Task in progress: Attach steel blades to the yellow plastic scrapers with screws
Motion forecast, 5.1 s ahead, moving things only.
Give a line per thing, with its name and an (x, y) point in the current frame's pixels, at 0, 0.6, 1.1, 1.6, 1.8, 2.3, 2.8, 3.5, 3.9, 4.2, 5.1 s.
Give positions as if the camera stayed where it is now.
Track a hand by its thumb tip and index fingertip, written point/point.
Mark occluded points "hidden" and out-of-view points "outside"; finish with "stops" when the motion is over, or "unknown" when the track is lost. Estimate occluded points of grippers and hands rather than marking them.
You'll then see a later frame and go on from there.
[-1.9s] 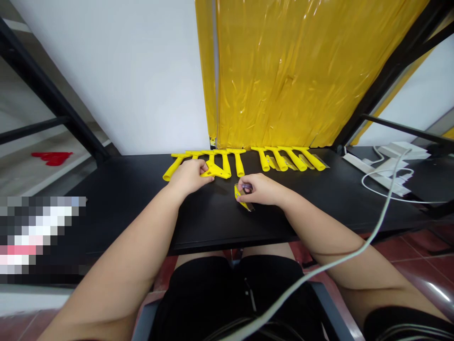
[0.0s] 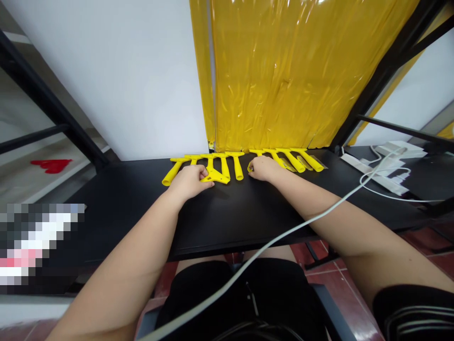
yellow plastic scraper handle: (207, 177) (198, 180) (224, 172) (222, 170) (221, 170) stops
yellow plastic scraper handle: (225, 167) (225, 167) (233, 167) (237, 168) (237, 170) (236, 173) (234, 167) stops
steel scraper blade: (255, 178) (257, 166) stops
left hand: (213, 185)/(205, 181) (214, 175)/(205, 176) (233, 161)/(233, 160) (247, 156)/(238, 144) (248, 158)/(242, 149) (249, 158)/(246, 155) (239, 161)/(240, 161) (241, 176)/(240, 171) (239, 180)/(237, 162) (230, 180)/(228, 166) (216, 175)/(211, 164)
right hand: (250, 174)/(249, 170) (259, 167)/(259, 164) (262, 171)/(262, 166) (264, 173)/(262, 166) (265, 173)/(262, 166) (265, 173)/(262, 167) (265, 173)/(263, 167) (267, 173)/(264, 166) (265, 172)/(264, 165) stops

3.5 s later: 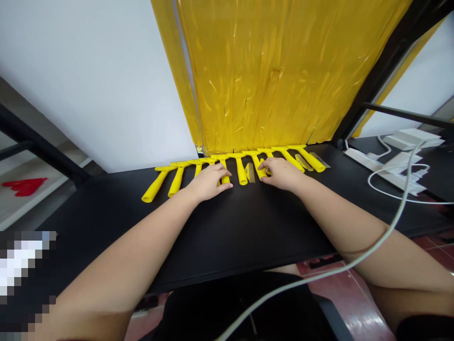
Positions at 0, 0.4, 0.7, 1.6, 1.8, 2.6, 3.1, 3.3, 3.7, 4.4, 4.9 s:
yellow plastic scraper handle: (241, 170) (241, 170) (241, 170) (241, 170) (241, 170) (241, 170) (237, 172) (237, 172) (238, 171) (214, 165) (201, 201)
left hand: (233, 185)/(232, 178) (231, 190)/(228, 168) (220, 191)/(219, 172) (205, 186)/(200, 172) (198, 181)/(194, 166) (168, 174)/(171, 170) (169, 179)/(169, 171) (165, 177)/(169, 171) (157, 182)/(165, 172) (191, 174)/(195, 173) (211, 190)/(213, 183)
right hand: (263, 178)/(259, 170) (261, 177)/(259, 169) (259, 174)/(258, 168) (258, 176)/(258, 170) (257, 176)/(257, 170) (245, 172)/(245, 170) (237, 177)/(241, 173) (236, 177)/(241, 172) (236, 180)/(242, 169) (229, 183)/(229, 176) (213, 228)/(214, 218)

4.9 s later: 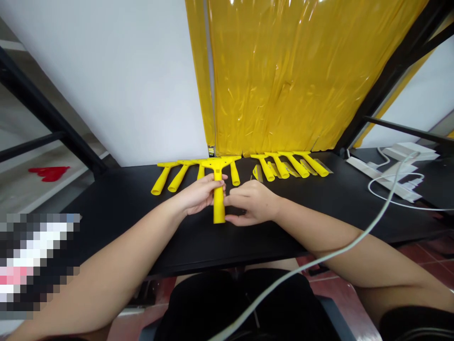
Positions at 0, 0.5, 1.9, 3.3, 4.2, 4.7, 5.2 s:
yellow plastic scraper handle: (219, 191) (214, 195) (248, 170) stops
yellow plastic scraper handle: (234, 172) (234, 172) (234, 172) (233, 167) (224, 202) (229, 206) (229, 206)
steel scraper blade: hidden hidden hidden hidden (244, 195) (250, 205) (250, 205)
small screwdriver: hidden hidden hidden hidden (258, 164) (246, 178) (245, 180)
left hand: (226, 184)/(227, 178) (221, 183)/(223, 178) (233, 189)/(236, 189) (244, 186)/(243, 180) (224, 210)/(227, 201) (231, 212)/(237, 205) (232, 215)/(234, 208)
right hand: (228, 216)/(228, 208) (237, 203)/(234, 189) (248, 183)/(244, 171) (251, 185)/(248, 174) (250, 169)/(248, 163) (245, 170)/(251, 165) (240, 173)/(250, 171)

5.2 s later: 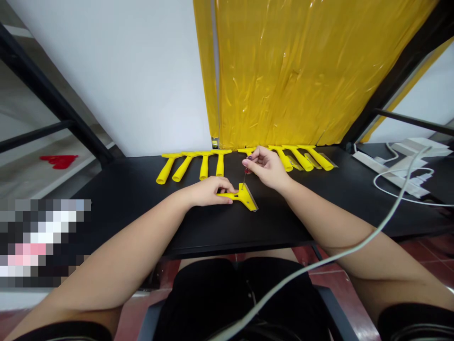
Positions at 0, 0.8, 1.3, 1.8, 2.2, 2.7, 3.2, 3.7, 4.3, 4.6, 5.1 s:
right hand: (243, 163)/(253, 161) (251, 146)/(248, 156) (251, 147)/(248, 158) (250, 150)/(254, 158) (251, 148)/(251, 158) (250, 151)/(251, 158) (250, 150)/(253, 158) (251, 148)/(253, 159) (249, 148)/(250, 159) stops

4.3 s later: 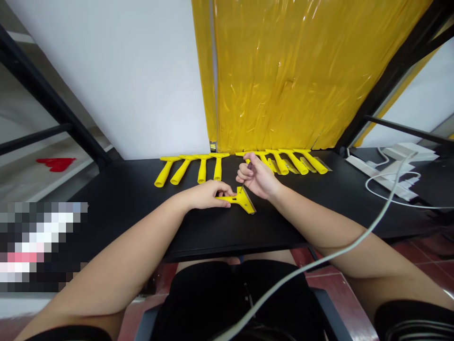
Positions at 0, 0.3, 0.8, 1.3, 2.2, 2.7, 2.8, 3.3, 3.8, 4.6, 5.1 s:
small screwdriver: (248, 170) (247, 170) (247, 170) (246, 174) (250, 183) stops
right hand: (246, 153)/(248, 162) (246, 152)/(247, 162) (245, 154)/(244, 163) (247, 152)/(249, 163) (247, 161)/(250, 177) (246, 162)/(249, 176) (246, 164)/(249, 176) (246, 173)/(250, 178) (247, 180)/(244, 181) (250, 170)/(249, 177) (248, 175)/(249, 180)

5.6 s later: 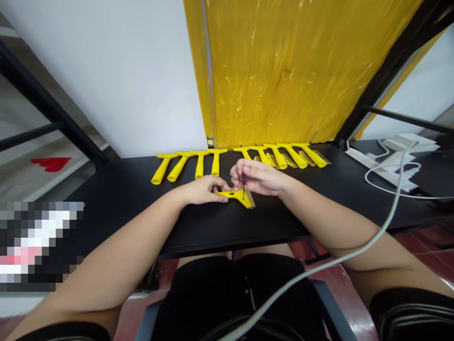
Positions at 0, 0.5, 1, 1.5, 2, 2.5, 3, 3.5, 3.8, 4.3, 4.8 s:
yellow plastic scraper handle: (228, 194) (227, 194) (227, 193) (226, 192) (226, 183) (226, 186) (215, 179) (214, 178) (220, 179) (220, 180) (207, 173)
small screwdriver: (244, 181) (248, 180) (252, 173) (255, 167) (254, 168) (250, 170) (253, 170) (253, 168) (253, 171) (249, 173) (250, 178)
left hand: (230, 202)/(230, 195) (229, 202)/(231, 194) (230, 202)/(230, 194) (230, 200)/(232, 192) (230, 191)/(233, 181) (231, 193)/(235, 184) (221, 185)/(221, 178) (219, 184)/(218, 178) (224, 185)/(223, 180) (225, 186)/(222, 181) (213, 178)/(212, 172)
right hand: (244, 167)/(245, 174) (245, 160)/(248, 176) (247, 149)/(248, 168) (258, 139)/(256, 162) (242, 175)/(239, 167) (238, 180)/(237, 174) (243, 180)/(243, 180) (242, 176)/(241, 175) (239, 182)/(236, 171) (237, 185)/(236, 181) (241, 189)/(241, 187)

